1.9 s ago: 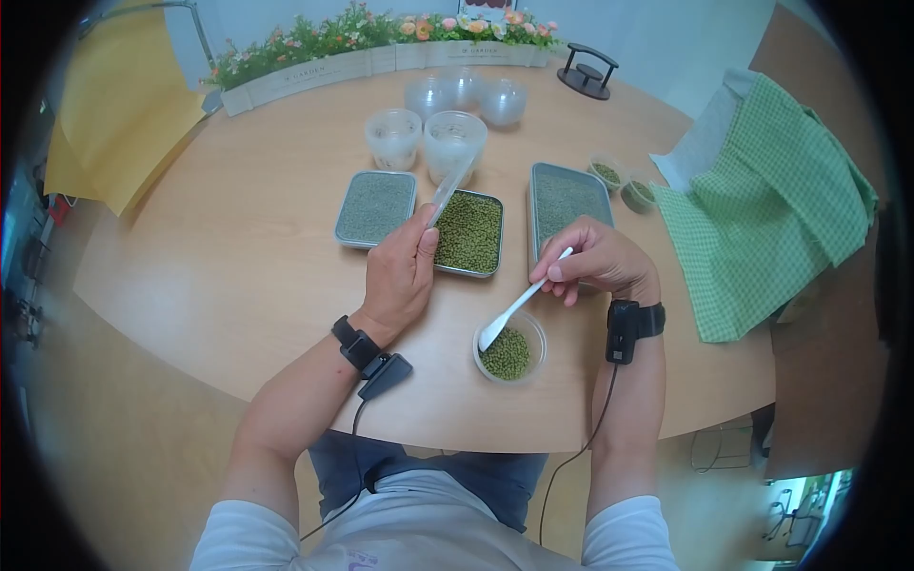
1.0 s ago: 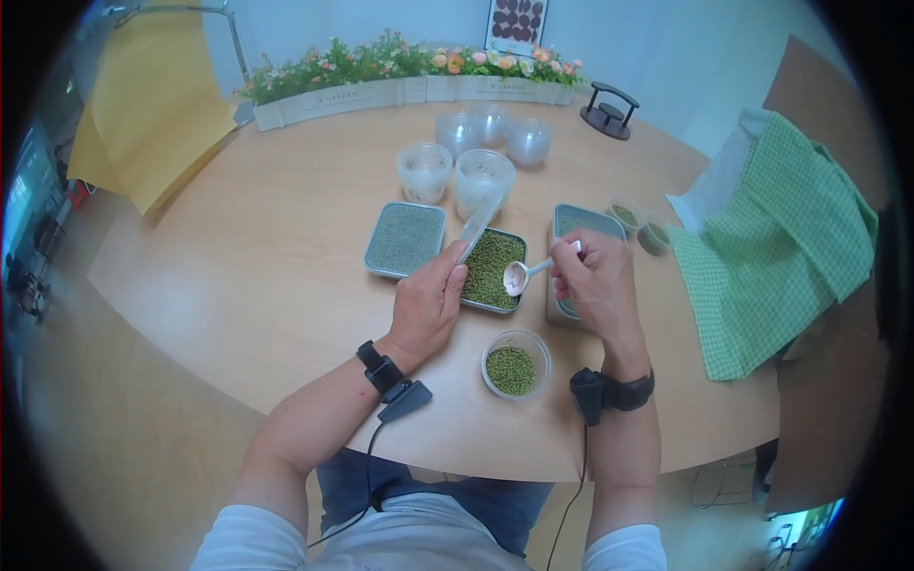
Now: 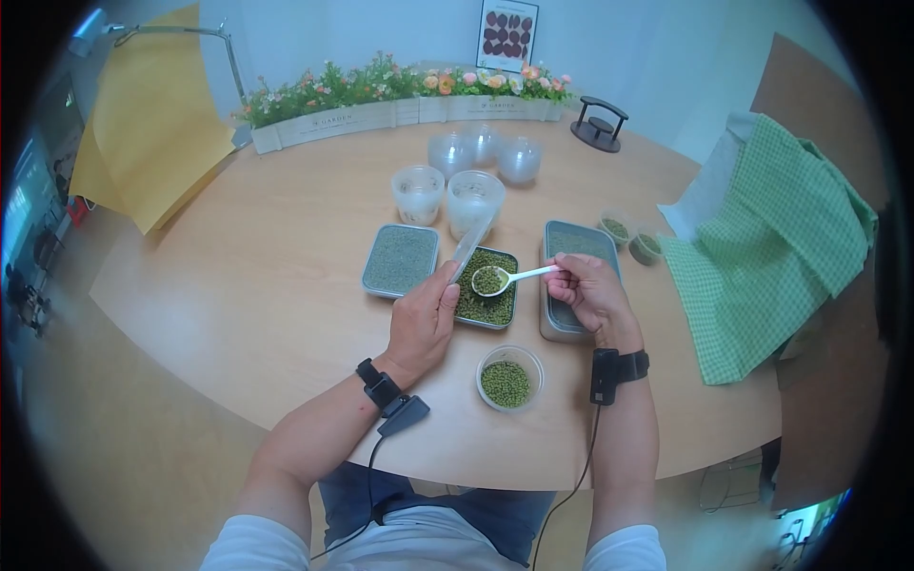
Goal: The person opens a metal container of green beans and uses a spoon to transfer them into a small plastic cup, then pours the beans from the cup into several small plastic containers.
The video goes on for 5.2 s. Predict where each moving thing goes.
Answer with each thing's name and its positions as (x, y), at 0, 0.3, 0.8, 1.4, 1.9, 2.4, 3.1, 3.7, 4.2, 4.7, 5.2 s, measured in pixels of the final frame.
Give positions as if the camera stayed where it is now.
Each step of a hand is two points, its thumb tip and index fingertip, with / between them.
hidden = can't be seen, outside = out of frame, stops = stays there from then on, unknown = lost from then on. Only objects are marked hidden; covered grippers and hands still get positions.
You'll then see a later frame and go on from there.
white plastic spoon: (521, 276) (540, 267) (543, 321) (523, 271) (516, 267) (531, 254) (525, 273) (537, 325) (559, 328) (595, 343) (617, 347)
small translucent rectangular lid: (471, 243) (471, 242) (472, 245) (471, 239) (470, 240) (470, 243) (470, 243) (482, 264) (485, 284) stops
left hand: (456, 285)/(454, 261) (456, 285)/(454, 262) (456, 286)/(454, 262) (453, 283)/(453, 262) (452, 283)/(452, 263) (455, 283)/(453, 263) (456, 284)/(454, 261) (478, 305)/(476, 280) (487, 329)/(489, 297) (489, 328)/(504, 299) (507, 312)/(497, 272)
right hand: (562, 252)/(551, 263) (588, 244)/(574, 253) (578, 276)/(567, 286) (564, 264)/(546, 259) (543, 261)/(529, 259) (559, 243)/(546, 249) (567, 251)/(558, 259) (572, 276)/(560, 289) (592, 279)/(578, 294) (635, 294)/(622, 312) (658, 315)/(649, 329)

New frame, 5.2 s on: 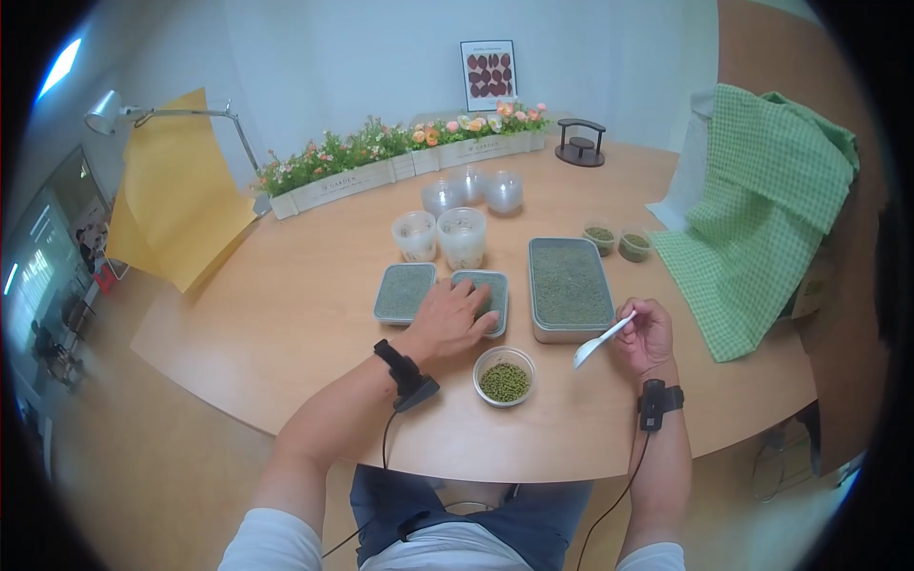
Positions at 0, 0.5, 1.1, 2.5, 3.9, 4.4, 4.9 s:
white plastic spoon: (604, 337) (602, 337) (608, 335) (619, 325) (513, 344) (470, 265) (430, 278)
small translucent rectangular lid: (406, 291) (406, 291) (406, 291) (406, 291) (411, 296) (393, 272) (381, 265)
left hand: (496, 320)/(486, 289) (510, 316)/(499, 277) (508, 293)/(505, 271) (475, 326)/(467, 292) (430, 326)/(422, 299) (388, 289)/(391, 274) (366, 284)/(377, 270)
right hand: (639, 299)/(630, 313) (637, 299)/(630, 313) (640, 296)/(634, 310) (647, 294)/(642, 308) (527, 290)/(522, 314) (508, 219)/(497, 235) (450, 269)/(444, 272)

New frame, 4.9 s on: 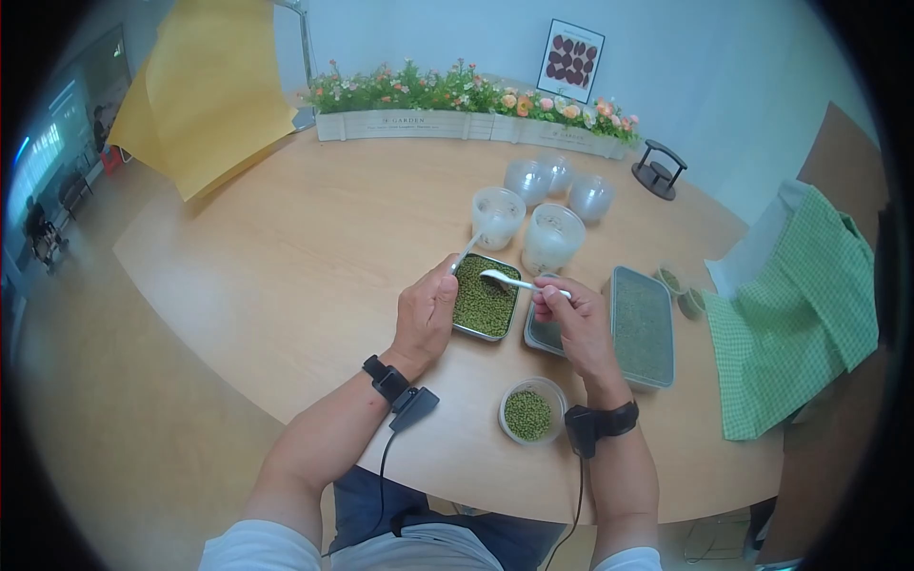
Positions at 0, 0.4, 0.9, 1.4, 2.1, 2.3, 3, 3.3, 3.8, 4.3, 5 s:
white plastic spoon: (521, 284) (523, 295) (523, 299) (536, 288) (578, 345) (565, 369) (551, 327) (512, 300) (509, 307) (524, 293) (517, 301)
right hand: (551, 284)/(538, 281) (548, 287)/(535, 288) (561, 290)/(546, 294) (585, 281)/(568, 284) (615, 297)/(601, 312) (597, 328)/(586, 341) (594, 310)/(577, 311) (547, 302)/(529, 297) (542, 307)/(527, 304) (555, 286)/(541, 291) (560, 290)/(549, 297)

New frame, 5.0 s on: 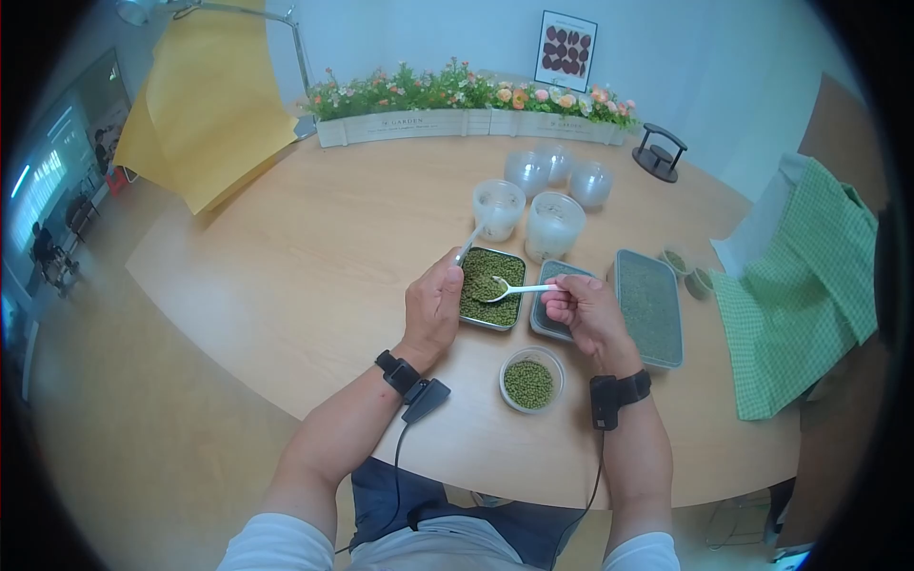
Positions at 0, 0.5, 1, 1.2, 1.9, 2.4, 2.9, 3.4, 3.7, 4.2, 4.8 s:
white plastic spoon: (521, 288) (538, 277) (567, 311) (567, 336) (542, 269) (519, 290) (523, 284) (531, 277) (532, 277) (515, 301) (511, 292)
right hand: (562, 276)/(552, 283) (586, 266)/(570, 272) (605, 274)/(594, 284) (600, 292)/(591, 307) (572, 262)/(557, 266) (549, 279)/(536, 286) (570, 272)/(555, 280) (579, 268)/(564, 272) (563, 272)/(550, 275) (542, 292)/(533, 296) (535, 286)/(527, 293)

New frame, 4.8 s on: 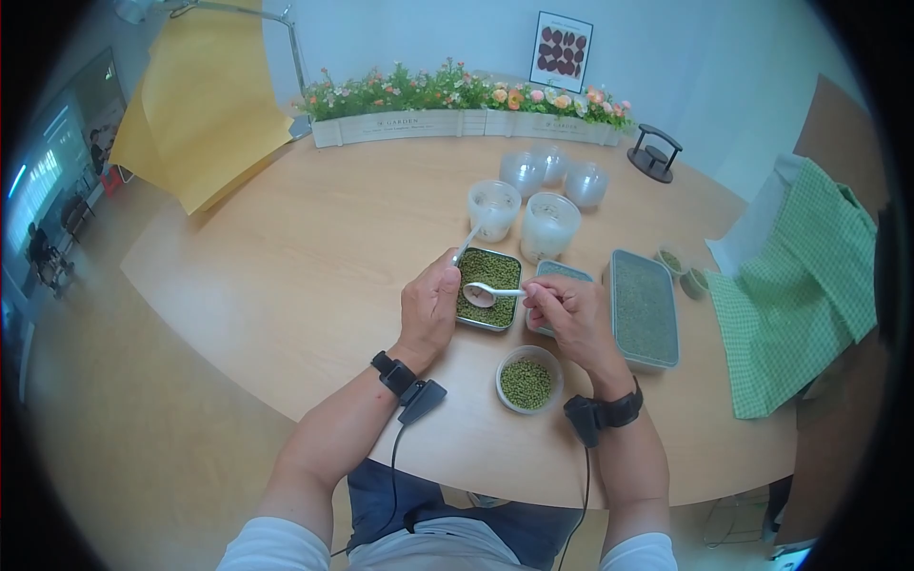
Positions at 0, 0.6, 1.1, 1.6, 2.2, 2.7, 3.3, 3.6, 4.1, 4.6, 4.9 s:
white plastic spoon: (507, 293) (520, 298) (518, 289) (517, 290) (528, 280) (532, 276) (561, 320) (564, 338) (598, 328) (594, 326) (590, 323)
small translucent rectangular lid: (466, 244) (466, 243) (467, 242) (467, 244) (467, 243) (469, 242) (467, 245) (477, 247) (489, 286) stops
right hand: (531, 286)/(523, 293) (551, 284)/(540, 290) (545, 278)/(535, 287) (554, 279)/(543, 285) (571, 270)/(558, 275) (579, 268)/(565, 272) (599, 282)/(588, 292) (602, 301)/(591, 311) (646, 274)/(633, 292) (648, 274)/(633, 290) (650, 285)/(635, 297)

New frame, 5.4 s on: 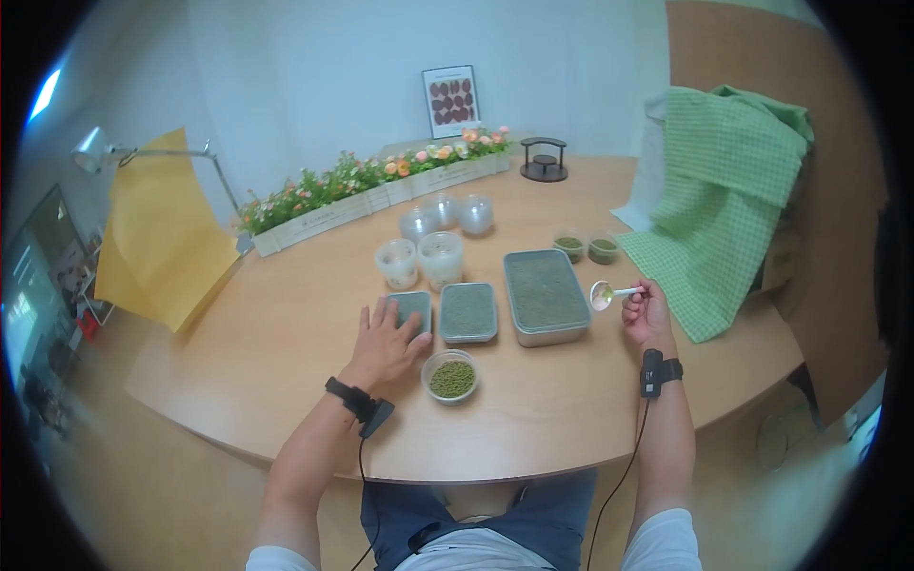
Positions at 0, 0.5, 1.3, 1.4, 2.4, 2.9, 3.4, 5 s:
white plastic spoon: (618, 293) (637, 293) (676, 290) (673, 288) (654, 297) (648, 301) stops
clear plastic cup of green beans: (450, 377) (472, 386) (630, 340) (631, 321) (629, 269) stops
empty clear plastic cup: (441, 250) (441, 250) (441, 250) (441, 250) (441, 250) (441, 250) (439, 248) (575, 388)
left hand: (427, 339)/(415, 313) (485, 411)/(480, 363) (632, 355)/(640, 317) (634, 335)/(639, 300) (601, 261)/(603, 239) (462, 258)/(461, 245) (444, 259)/(442, 264) (569, 397)/(569, 381)
right hand: (641, 277)/(637, 287) (666, 289)/(661, 295) (696, 297)/(690, 295) (696, 297)/(689, 295) (680, 295)/(673, 299) (673, 292)/(666, 297) stops

